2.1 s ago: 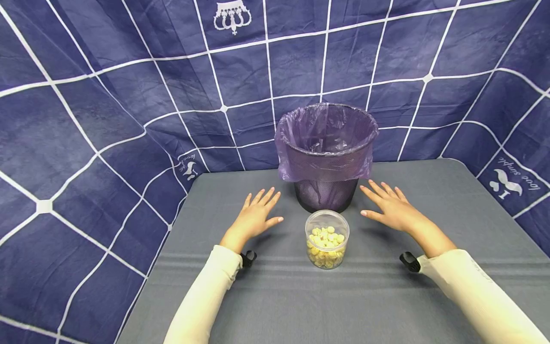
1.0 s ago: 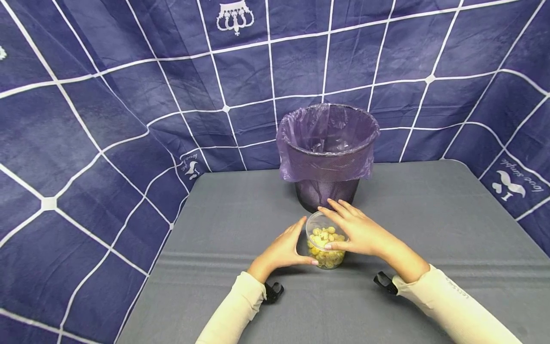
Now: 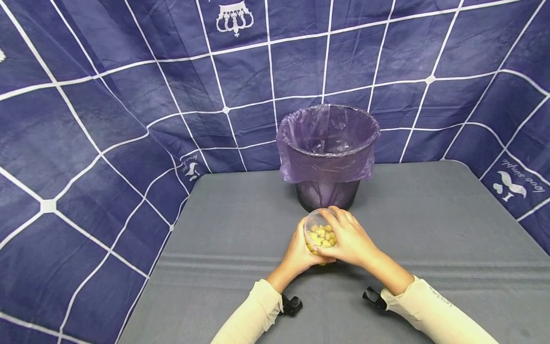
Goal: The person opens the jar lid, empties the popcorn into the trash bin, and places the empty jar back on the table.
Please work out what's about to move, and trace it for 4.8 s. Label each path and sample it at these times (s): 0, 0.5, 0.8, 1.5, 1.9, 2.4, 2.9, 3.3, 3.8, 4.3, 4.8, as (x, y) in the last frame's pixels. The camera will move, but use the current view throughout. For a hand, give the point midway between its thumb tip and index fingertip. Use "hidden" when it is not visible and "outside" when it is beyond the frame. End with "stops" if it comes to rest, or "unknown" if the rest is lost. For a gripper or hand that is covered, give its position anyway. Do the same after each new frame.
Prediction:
right hand: (314, 232) (316, 237) (321, 243) (321, 228) (318, 233) (321, 241) (323, 222) (318, 233) (320, 223) (320, 225) (323, 237)

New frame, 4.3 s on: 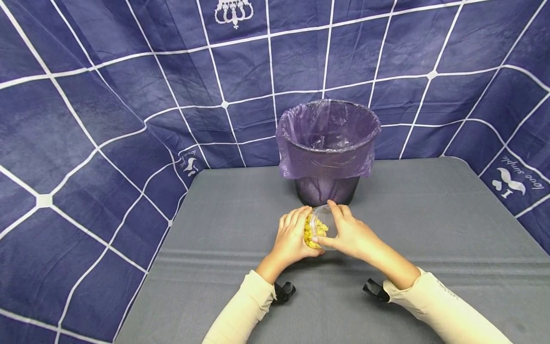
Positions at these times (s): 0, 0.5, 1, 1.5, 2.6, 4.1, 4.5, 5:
clear plastic jar: (314, 230) (313, 230) (315, 227) (313, 226) hidden (267, 153) (277, 122) (279, 110)
clear round plastic lid: (327, 226) (327, 226) (359, 221) (377, 237) (382, 240) stops
yellow popcorn: (314, 231) (312, 230) (310, 230) (309, 228) hidden (263, 160) (271, 132) (285, 117)
right hand: (320, 222) (323, 233) (354, 224) (372, 239) (381, 141) (376, 123) stops

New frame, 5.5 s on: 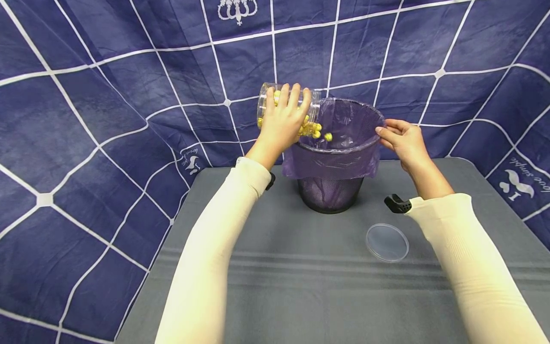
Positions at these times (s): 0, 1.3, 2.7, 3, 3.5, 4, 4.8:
clear plastic jar: (289, 110) (304, 101) (289, 102) (288, 109) (288, 140) (290, 175) (296, 218)
yellow popcorn: (304, 125) (329, 191) stops
left hand: (299, 110) (328, 108) (287, 104) (282, 112) (283, 137) (284, 173) (290, 216)

